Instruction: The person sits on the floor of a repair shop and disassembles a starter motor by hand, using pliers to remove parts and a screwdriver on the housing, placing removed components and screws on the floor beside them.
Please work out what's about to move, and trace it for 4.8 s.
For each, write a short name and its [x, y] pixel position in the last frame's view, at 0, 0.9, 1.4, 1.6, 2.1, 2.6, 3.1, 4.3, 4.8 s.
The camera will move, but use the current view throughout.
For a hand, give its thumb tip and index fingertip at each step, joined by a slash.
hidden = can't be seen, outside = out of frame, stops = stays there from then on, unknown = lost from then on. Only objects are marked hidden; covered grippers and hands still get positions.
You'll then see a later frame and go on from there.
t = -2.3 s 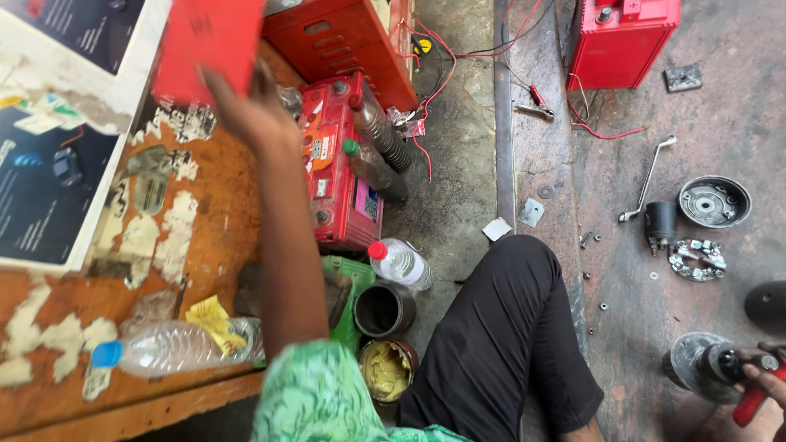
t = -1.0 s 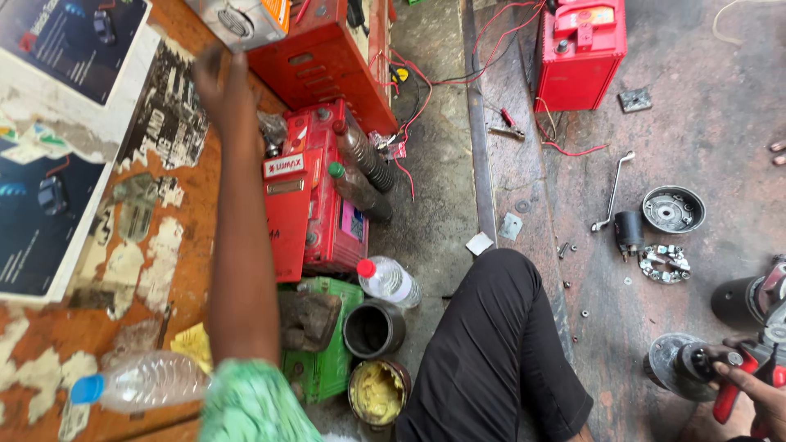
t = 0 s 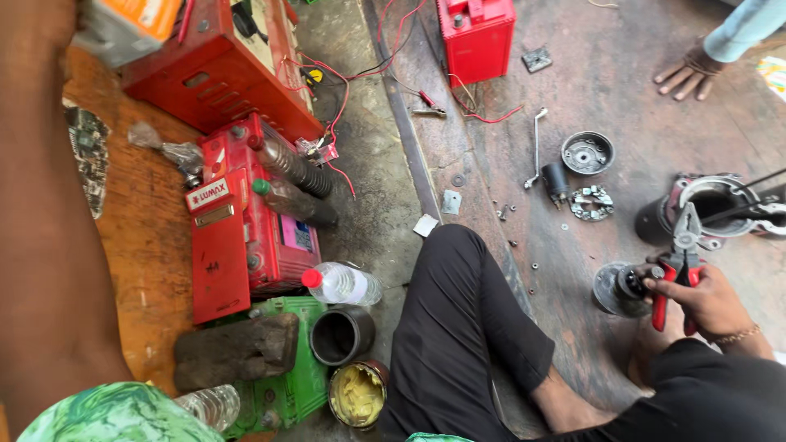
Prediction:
orange and white cardboard parts box: [123, 27] [406, 191] stops
red-handled pliers: [682, 260] [672, 268] [708, 293] [712, 313] [697, 288] [656, 269] [652, 266] [665, 279] [666, 280]
starter motor armature: [624, 287] [620, 294] [638, 305] [645, 311] [634, 305] [619, 290] [616, 289] [619, 295] [619, 295]
left hand: [117, 20]/outside [397, 234]/[399, 214] [379, 196]/[370, 182] [386, 199]/[377, 189] [395, 214]/[392, 210] [397, 191]/[385, 190] [396, 197]/[384, 192] [396, 200]/[385, 194] [391, 201]/[381, 199]
right hand: [651, 283]/[647, 270] [651, 296]/[648, 273] [673, 311]/[673, 306] [678, 312]/[683, 295] [669, 318]/[669, 297] [634, 295]/[638, 279] [629, 289]/[639, 268] [633, 299]/[635, 276] [635, 302]/[636, 278]

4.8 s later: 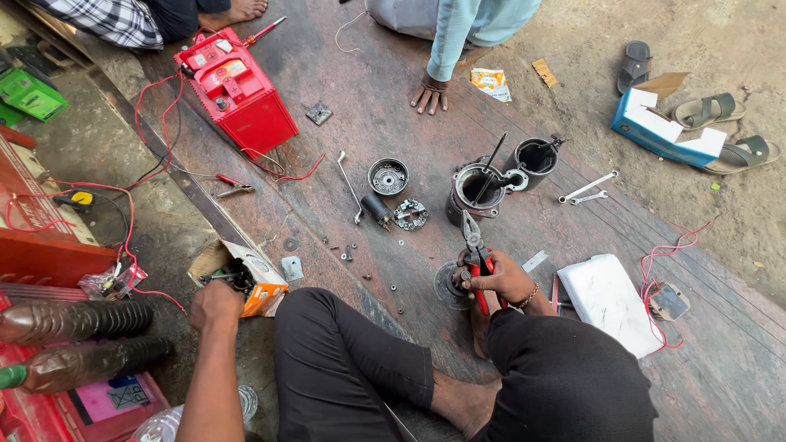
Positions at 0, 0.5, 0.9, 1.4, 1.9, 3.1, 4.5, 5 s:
red-handled pliers: [478, 255] [477, 253] [479, 256] [472, 254] [478, 257] [484, 250] [487, 247] [499, 228]
starter motor armature: [456, 284] [461, 291] [451, 280] [444, 259] [423, 269] [406, 308] [410, 297] [413, 282]
shiny silver socket: hidden hidden [218, 294] [427, 248] [404, 255] [232, 294] [417, 296] [411, 287]
left hand: [235, 293]/[224, 295] [236, 292]/[223, 289] [240, 291]/[216, 288] [425, 252]/[430, 239] [386, 248]/[407, 249] [215, 294]/[234, 287] [422, 305]/[427, 287] [422, 292]/[420, 283]
right hand: [467, 284]/[461, 264] [467, 282]/[461, 262] [469, 284]/[464, 263] [463, 287]/[456, 264] [466, 286]/[461, 264] [475, 277]/[468, 255] [473, 274]/[470, 253] [479, 244]/[481, 227]

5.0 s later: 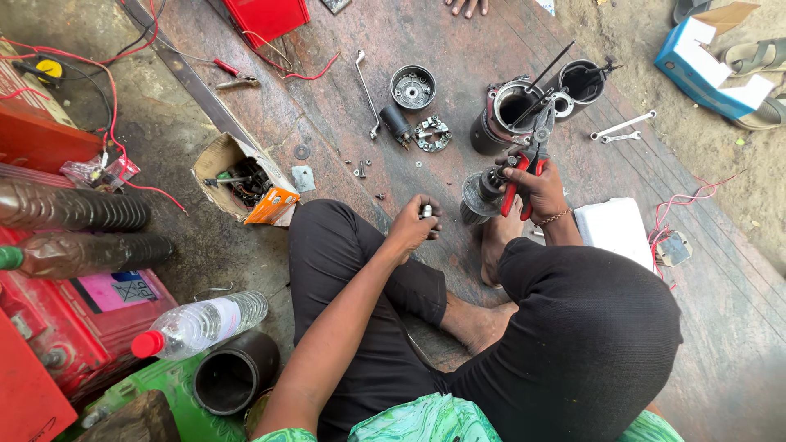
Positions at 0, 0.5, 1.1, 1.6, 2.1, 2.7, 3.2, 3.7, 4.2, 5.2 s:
red-handled pliers: [533, 157] [490, 147] [398, 168] [404, 158] [423, 150] [489, 173] [568, 239] [531, 277] stops
starter motor armature: [484, 194] [444, 195] [380, 165] [387, 171] [395, 160] [419, 177] stops
shiny silver socket: [426, 211] [419, 189] hidden hidden hidden [414, 203] [440, 229] [455, 238] stops
left hand: [438, 216]/[436, 208] [436, 181]/[436, 173] [389, 182]/[383, 182] [363, 181]/[360, 177] [356, 174]/[345, 170] [408, 198]/[416, 189] [421, 227]/[440, 219] [440, 237]/[460, 229] stops
right hand: [508, 172]/[512, 154] [471, 174]/[471, 158] [396, 190]/[401, 182] [401, 178]/[403, 171] [423, 169]/[422, 163] [496, 185]/[492, 162] [579, 264]/[599, 279] [543, 299]/[550, 315] stops

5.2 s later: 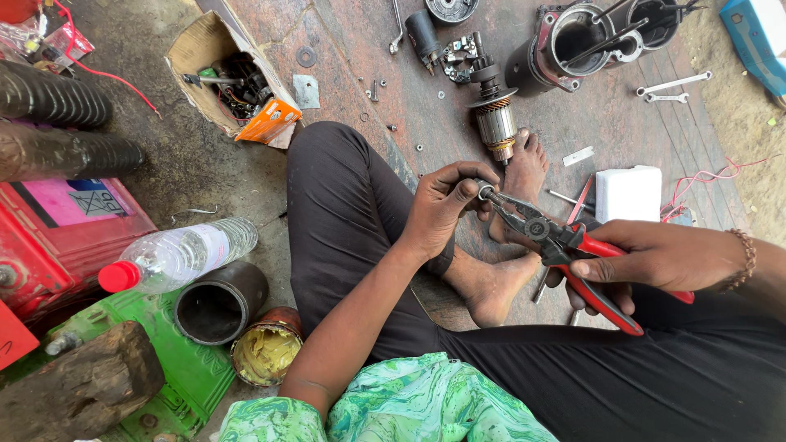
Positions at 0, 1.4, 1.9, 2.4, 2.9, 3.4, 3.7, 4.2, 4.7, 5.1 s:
red-handled pliers: [562, 244] [550, 235] [540, 236] [531, 232] [522, 246] [524, 214] [559, 169] [515, 247] [568, 186] [562, 189]
shiny silver socket: [485, 192] [481, 183] [469, 188] [461, 192] [459, 200] [454, 173] [453, 170] [452, 170] [359, 134] [212, 66]
left hand: [471, 187]/[491, 180] [470, 177]/[489, 175] [461, 163]/[477, 181] [459, 153]/[469, 181] [457, 159]/[468, 195] [433, 145]/[454, 163] [435, 141]/[454, 160] [436, 146]/[451, 161] [336, 120]/[357, 124] [226, 78]/[188, 47]
right hand: [573, 269]/[569, 284] [559, 258]/[549, 273] [543, 263]/[537, 274] [534, 262]/[521, 246] [535, 276]/[515, 257] [531, 241]/[535, 242] [540, 206]/[552, 206] [534, 257]/[525, 237] [581, 220]/[579, 199] [572, 221]/[562, 195]

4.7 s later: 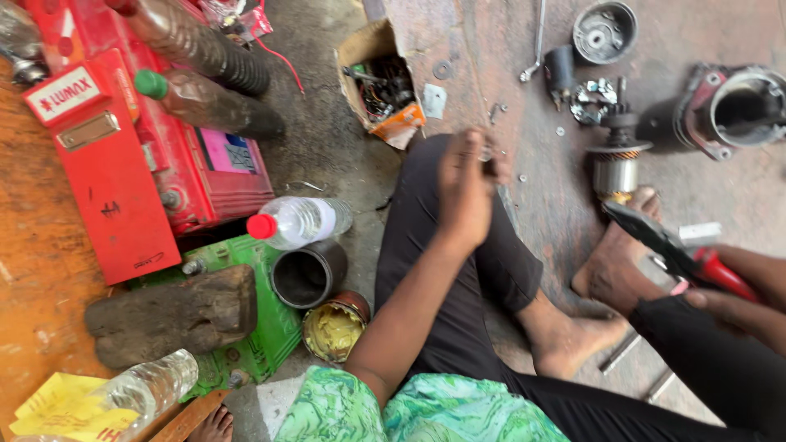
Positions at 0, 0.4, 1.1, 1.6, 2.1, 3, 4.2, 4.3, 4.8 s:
red-handled pliers: [688, 260] [674, 263] [641, 258] [604, 270] [613, 277] [618, 272] [706, 206] stops
shiny silver socket: [485, 153] [371, 64] hidden hidden hidden hidden hidden hidden hidden
dull grey metal socket: hidden hidden hidden hidden hidden [473, 107] [533, 87] [536, 90] [528, 83]
left hand: [469, 136]/[485, 143] [378, 77]/[358, 45] [402, 78]/[404, 79] [404, 93]/[388, 87] [375, 61]/[372, 66] [470, 123]/[437, 105] [536, 85]/[541, 81] [539, 88]/[541, 80] [530, 85]/[529, 70]
right hand: [691, 301]/[693, 277] [674, 299]/[667, 267] [651, 289]/[640, 264] [623, 300]/[610, 285] [629, 308]/[631, 289] [640, 299]/[623, 279] [641, 189]/[662, 168] [621, 156]/[643, 133] [612, 110]/[620, 107]

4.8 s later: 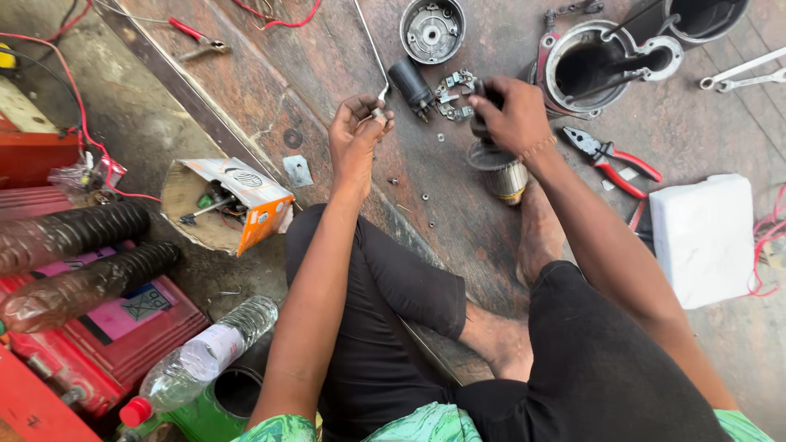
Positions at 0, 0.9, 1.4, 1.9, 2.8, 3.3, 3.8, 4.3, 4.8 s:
starter motor armature: [497, 153] [510, 207] [509, 206] [511, 199] [510, 201] [520, 193] stops
dull grey metal socket: [377, 115] [393, 156] [402, 179] [474, 215] [473, 218] [483, 186] [499, 186] [495, 209] [499, 206]
left hand: [379, 118]/[372, 102] [346, 186]/[331, 176] [421, 194]/[413, 187] [518, 227]/[505, 229] [512, 240]/[495, 237] [485, 198]/[496, 175] [507, 204]/[503, 170] [524, 207]/[525, 196] [542, 204]/[539, 199]
right hand: [473, 103]/[483, 93] [515, 234]/[505, 224] [506, 236]/[498, 221] [509, 225]/[512, 203] [509, 232]/[513, 219] [519, 224]/[525, 206] stops

